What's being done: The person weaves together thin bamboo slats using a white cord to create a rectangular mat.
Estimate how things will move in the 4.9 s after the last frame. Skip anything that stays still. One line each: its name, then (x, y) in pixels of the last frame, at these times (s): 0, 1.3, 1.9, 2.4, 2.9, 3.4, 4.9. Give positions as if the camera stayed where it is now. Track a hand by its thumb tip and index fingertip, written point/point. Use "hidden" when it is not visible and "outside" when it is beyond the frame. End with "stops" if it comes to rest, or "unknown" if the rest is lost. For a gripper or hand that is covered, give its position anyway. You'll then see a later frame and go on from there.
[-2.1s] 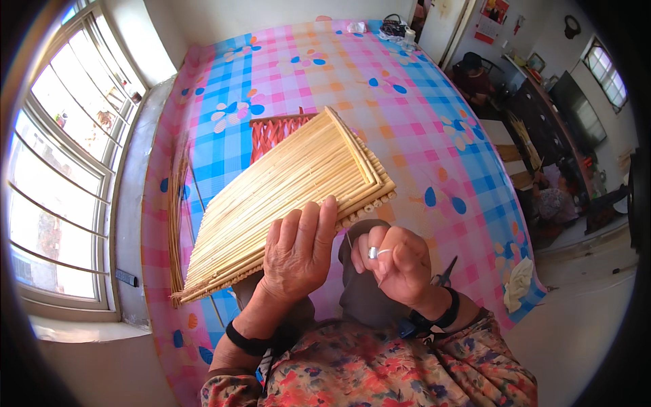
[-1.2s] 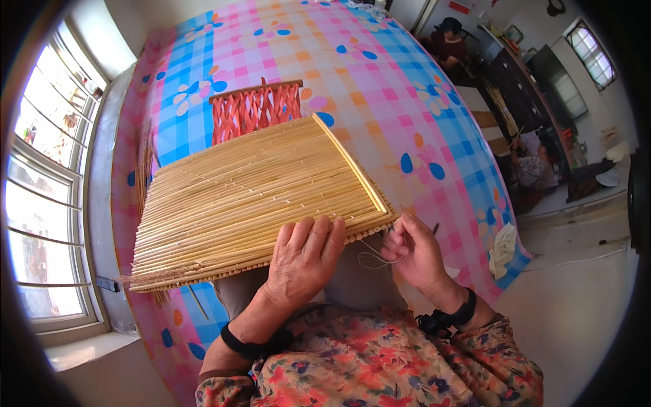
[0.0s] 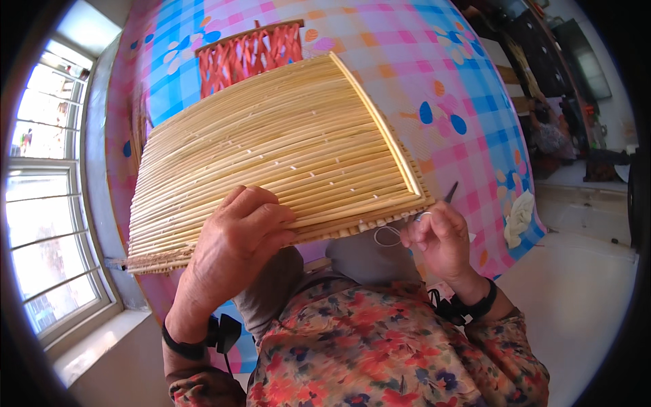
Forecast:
bamboo slat mat: (275, 163) (238, 168) (220, 180) (212, 185) (219, 177) (227, 172) (245, 169)
left hand: (288, 238)/(288, 222) (267, 235)/(263, 224) (235, 257)/(228, 251) (218, 255)/(212, 245) (217, 246)/(206, 230) (211, 250)/(199, 237) (209, 254)/(198, 250)
right hand: (436, 213)/(427, 232) (444, 219)/(442, 217) (360, 209)/(352, 198) (366, 200)/(360, 193) (361, 200)/(353, 193) (364, 187)/(353, 184) (362, 207)/(356, 199)

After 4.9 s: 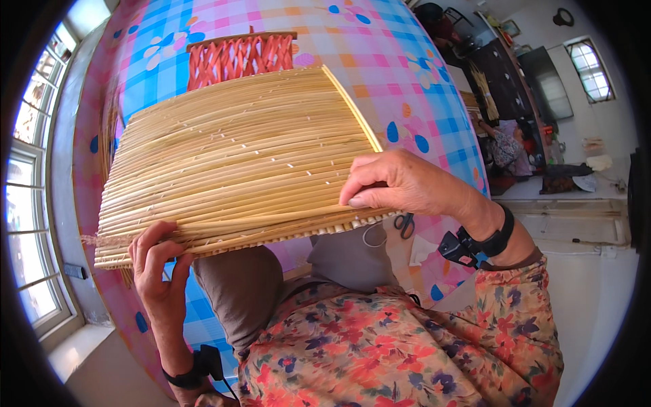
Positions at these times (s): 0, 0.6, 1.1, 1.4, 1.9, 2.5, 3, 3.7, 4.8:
bamboo slat mat: (239, 165) (240, 164) (251, 166) (253, 167) (254, 167) (250, 161) (226, 165) (198, 183) (232, 164)
left hand: (187, 258)/(177, 253) (186, 258)/(176, 253) (184, 256)/(175, 251) (177, 253)/(172, 251) (179, 253)/(172, 251) (187, 253)/(179, 249) (185, 249)/(181, 242) (167, 250)/(164, 241) (174, 263)/(166, 256)
right hand: (356, 206)/(347, 200) (348, 217)/(337, 211) (363, 163)/(342, 166) (362, 162)/(345, 165) (386, 171)/(374, 169) (376, 210)/(368, 199) (367, 207)/(361, 200) (372, 203)/(369, 198) (359, 207)/(351, 200)

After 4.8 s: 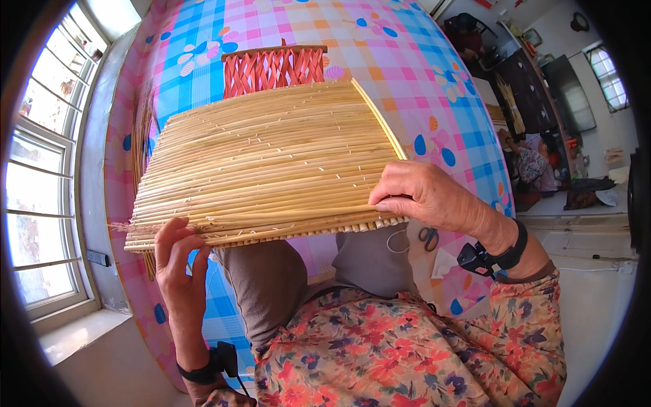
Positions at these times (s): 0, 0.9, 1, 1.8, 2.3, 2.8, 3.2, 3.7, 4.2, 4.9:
bamboo slat mat: (267, 163) (288, 163) (287, 168) (253, 164) (246, 167) (247, 171) (242, 171) (235, 174) (224, 177) (233, 177)
left hand: (205, 250)/(198, 243) (201, 254)/(195, 249) (199, 253)/(192, 249) (205, 246)/(200, 242) (210, 253)/(203, 240) (216, 264)/(204, 249) (217, 267)/(204, 252) (211, 245)/(204, 233) (177, 237)/(183, 218) (286, 248)/(286, 221)
right hand: (381, 207)/(374, 201) (404, 183)/(386, 173) (403, 181)/(387, 173) (388, 222)/(380, 211) (393, 228)/(384, 216) (399, 233)/(389, 219) (399, 234)/(388, 219) (398, 227)/(389, 213) (396, 217)/(389, 209) (394, 216)/(387, 207)

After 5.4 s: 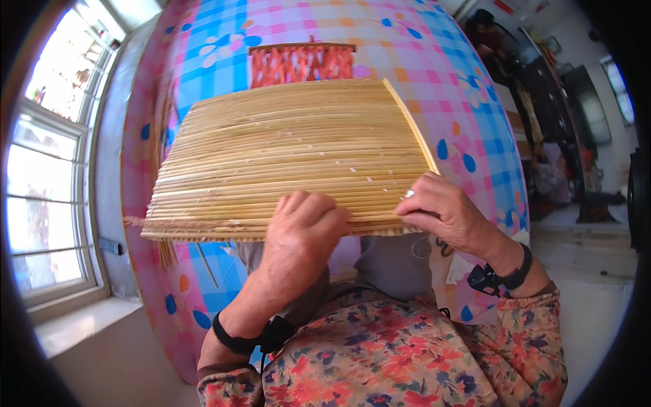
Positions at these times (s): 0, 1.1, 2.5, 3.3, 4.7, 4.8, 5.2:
bamboo slat mat: (290, 158) (281, 167) (340, 167) (341, 158) (309, 69) (305, 49) (303, 36)
white cord with needle: (420, 247) (420, 247) (420, 247) (426, 255) (472, 207) (480, 198) (471, 187)
left hand: (337, 229)/(344, 217) (348, 239)/(359, 220) (347, 243)/(364, 229) (353, 219)/(378, 200) (331, 75)/(358, 35) (311, 51)/(335, 9) (292, 21)/outside
right hand: (406, 220)/(403, 211) (411, 230)/(412, 221) (440, 205)/(437, 175) (423, 226)/(413, 212) (480, 231)/(475, 232) (494, 232)/(489, 234) (509, 248)/(508, 252)

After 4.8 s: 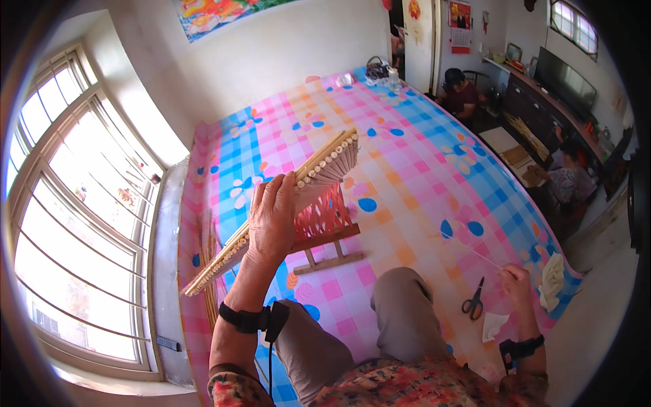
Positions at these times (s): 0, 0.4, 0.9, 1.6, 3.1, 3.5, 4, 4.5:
bamboo slat mat: (285, 203) (284, 192) (273, 184) (274, 184) (295, 204) (299, 190) (310, 179) (314, 180)
white cord with needle: (473, 251) (473, 244) (552, 223) (341, 265) (366, 208) (360, 216) (360, 168) (362, 168)
left hand: (290, 202)/(292, 173) (275, 184)/(277, 161) (234, 160)/(232, 145) (230, 165)/(232, 148) (292, 203)/(301, 170) (299, 177)/(306, 153) (312, 162)/(315, 143) (314, 167)/(317, 149)
right hand: (500, 272)/(497, 277) (530, 277)/(531, 280) (576, 231)/(573, 227) (449, 348)/(448, 353) (369, 204)/(365, 191) (354, 172)/(347, 157) (357, 163)/(353, 149) (360, 169)/(354, 155)

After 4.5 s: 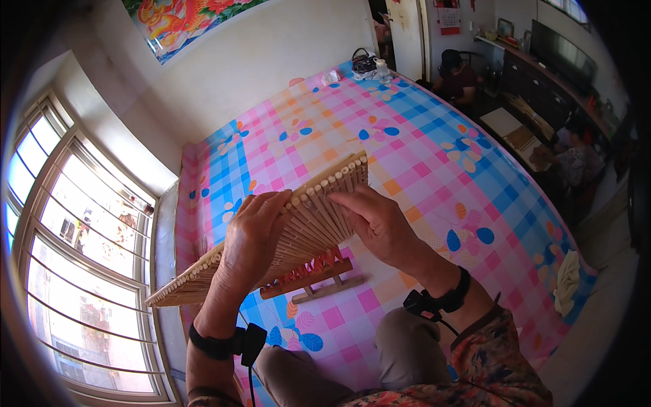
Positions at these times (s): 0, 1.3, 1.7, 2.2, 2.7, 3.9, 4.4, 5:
bamboo slat mat: (287, 234) (283, 269) (291, 281) (297, 284) (301, 284) (307, 290) (311, 293) (309, 298)
white cord with needle: (341, 224) (361, 255) (376, 276) (393, 303) (395, 303) (395, 308) (399, 314) hidden
left hand: (285, 217)/(286, 193) (321, 268)/(317, 238) (330, 289)/(325, 260) (333, 302)/(328, 278) (332, 307)/(330, 284) (334, 319)/(334, 298) (334, 324)/(335, 305) (336, 333)/(336, 317)
right hand: (342, 213)/(332, 196) (376, 252)/(364, 242) (387, 273)/(380, 261) (408, 288)/(393, 275) (408, 299)/(391, 284) (401, 306)/(387, 294) (396, 311)/(386, 298) (396, 322)/(385, 306)

